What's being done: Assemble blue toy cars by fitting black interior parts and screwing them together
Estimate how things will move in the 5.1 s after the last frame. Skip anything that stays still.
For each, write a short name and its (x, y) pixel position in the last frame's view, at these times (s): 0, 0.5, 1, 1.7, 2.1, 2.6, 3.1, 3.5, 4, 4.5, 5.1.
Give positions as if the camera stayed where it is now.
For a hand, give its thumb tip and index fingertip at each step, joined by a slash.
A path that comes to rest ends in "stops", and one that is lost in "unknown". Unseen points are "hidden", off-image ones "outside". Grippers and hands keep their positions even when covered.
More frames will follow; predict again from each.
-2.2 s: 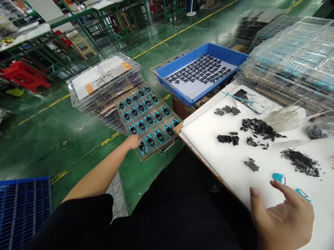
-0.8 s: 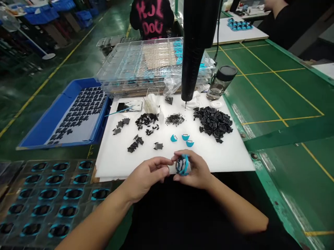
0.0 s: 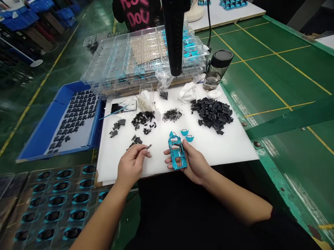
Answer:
blue toy car body shell: (177, 152) (171, 154) (171, 154) (171, 154) (171, 154) (169, 155) (168, 157) (168, 155) stops
black plastic interior part: (148, 147) (167, 155) stops
left hand: (145, 150)/(147, 149) (163, 170)/(168, 161) (169, 163)/(169, 164) (167, 165)/(170, 165) (169, 170)/(171, 166) (170, 173)/(171, 158) (170, 174)/(169, 161) (172, 171)/(173, 159) (167, 165)/(171, 170) (168, 165)/(172, 170) (170, 166)/(173, 169)
right hand: (181, 139)/(170, 147) (173, 143)/(164, 144) (173, 144)/(164, 144) (172, 145)/(163, 144) (173, 146)/(164, 144) (172, 145)/(162, 147) (170, 156)/(165, 152) (176, 149)/(166, 148) (175, 152)/(166, 149) stops

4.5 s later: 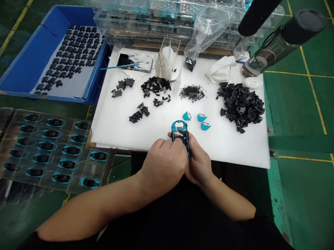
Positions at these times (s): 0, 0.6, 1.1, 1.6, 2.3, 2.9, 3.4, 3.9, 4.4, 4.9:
blue toy car body shell: (180, 138) (180, 137) (181, 138) (180, 137) (174, 147) (172, 151) (173, 152) (168, 153) stops
black plastic interior part: (180, 138) (179, 138) (180, 138) (179, 138) (174, 148) (174, 152) (174, 153) (169, 155) stops
left hand: (178, 149)/(180, 155) (180, 151)/(181, 154) (180, 150)/(181, 155) (179, 148)/(180, 152) (163, 140)/(169, 126) (162, 148)/(168, 132) (163, 152)/(169, 134) (159, 156)/(164, 136) (158, 156)/(162, 136) (156, 156)/(159, 135)
right hand: (189, 136)/(180, 130) (189, 137)/(180, 130) (190, 139)/(181, 130) (189, 139)/(182, 129) (188, 145)/(172, 141) (177, 154)/(167, 151) (176, 154)/(167, 154) (173, 157)/(168, 155) (173, 158)/(167, 152) (173, 160)/(165, 150)

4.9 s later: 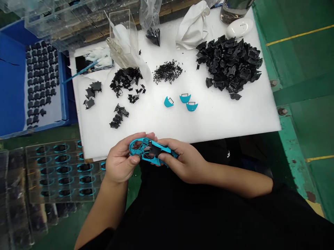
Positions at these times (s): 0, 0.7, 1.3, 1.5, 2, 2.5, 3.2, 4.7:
blue toy car body shell: (150, 151) (151, 152) (152, 151) (153, 151) (155, 149) (157, 149) (161, 137) (160, 139)
black plastic interior part: (154, 151) (155, 152) (156, 152) (156, 151) (157, 149) (160, 150) (162, 139) (161, 141)
left hand: (138, 157)/(139, 134) (138, 159)/(142, 136) (142, 160)/(142, 135) (142, 158)/(142, 135) (143, 150)/(142, 132) (145, 152)/(144, 132) (165, 146)/(160, 132) (162, 143)/(162, 131)
right hand: (160, 155)/(150, 148) (158, 155)/(155, 149) (159, 152)/(156, 149) (161, 152)/(156, 148) (160, 152)/(159, 146) (161, 158)/(156, 147) (176, 127)/(159, 131) (169, 135)/(157, 131)

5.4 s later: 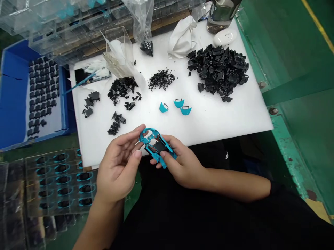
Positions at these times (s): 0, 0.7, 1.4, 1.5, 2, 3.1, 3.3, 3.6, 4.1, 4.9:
blue toy car body shell: (157, 147) (156, 150) (155, 150) (155, 150) (157, 151) (155, 153) (154, 153) stops
black plastic interior part: (159, 147) (159, 149) (158, 149) (158, 150) (159, 152) (158, 152) (158, 152) (158, 153) (155, 155) (154, 154)
left hand: (140, 150)/(138, 134) (141, 150)/(135, 138) (143, 151)/(138, 138) (143, 150)/(138, 137) (146, 153)/(140, 139) (142, 156)/(138, 144) (141, 157)/(138, 145) (142, 157)/(138, 144) (137, 153)/(136, 142) (138, 154)/(138, 140)
right hand: (160, 152)/(153, 139) (162, 154)/(152, 148) (159, 152)/(156, 152) (158, 151)/(155, 150) (158, 150)/(160, 153) (159, 159)/(159, 158) (159, 159)/(158, 158) (162, 159)/(160, 158) (162, 161)/(153, 157) (155, 156)/(152, 160)

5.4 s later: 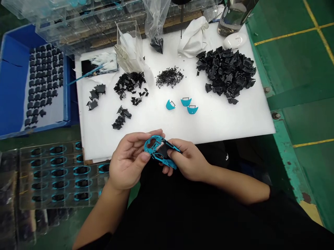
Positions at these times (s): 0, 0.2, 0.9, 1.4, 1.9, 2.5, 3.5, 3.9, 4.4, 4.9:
blue toy car body shell: (161, 151) (160, 153) (161, 155) (160, 153) (162, 149) (163, 150) (163, 152) (162, 150) (165, 147) (181, 136)
left hand: (149, 152)/(148, 138) (148, 154)/(149, 138) (149, 156)/(149, 139) (148, 151)/(149, 135) (147, 145)/(158, 128) (148, 150)/(160, 130) (147, 158)/(160, 134) (146, 152)/(158, 130) (161, 142)/(165, 124) (185, 108)/(171, 117)
right hand: (165, 152)/(162, 157) (163, 158)/(161, 159) (164, 165)/(162, 160) (162, 161)/(162, 157) (159, 152)/(160, 155) (158, 149)/(160, 154) (158, 153)/(159, 156) (158, 153)/(160, 155) (165, 150)/(162, 154) (180, 151)/(176, 153)

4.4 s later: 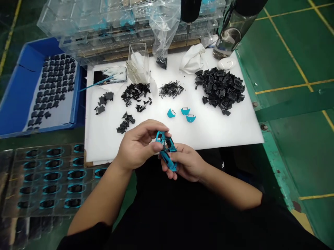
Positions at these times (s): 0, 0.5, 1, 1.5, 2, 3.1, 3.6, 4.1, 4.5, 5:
blue toy car body shell: (166, 149) (181, 140) (182, 141) (183, 145) (186, 148) (162, 147) (163, 152) (164, 153) (166, 138) (172, 127)
black plastic interior part: (167, 149) hidden hidden hidden hidden hidden hidden hidden (166, 138) (172, 128)
left hand: (164, 144)/(168, 129) (185, 116)/(172, 123) (191, 118)/(172, 124) (197, 130)/(178, 125) (198, 141)/(192, 120) (160, 158)/(149, 140) (160, 161)/(152, 147) (157, 163)/(151, 146) (151, 131)/(158, 123) (113, 115)/(116, 112)
right hand: (165, 153)/(162, 156) (179, 153)/(176, 155) (177, 153)/(175, 156) (182, 153)/(179, 164) (181, 156)/(175, 166) (177, 143)/(168, 137) (179, 155)/(170, 139) (180, 153)/(169, 142) (169, 137)/(170, 142) (176, 118)/(160, 128)

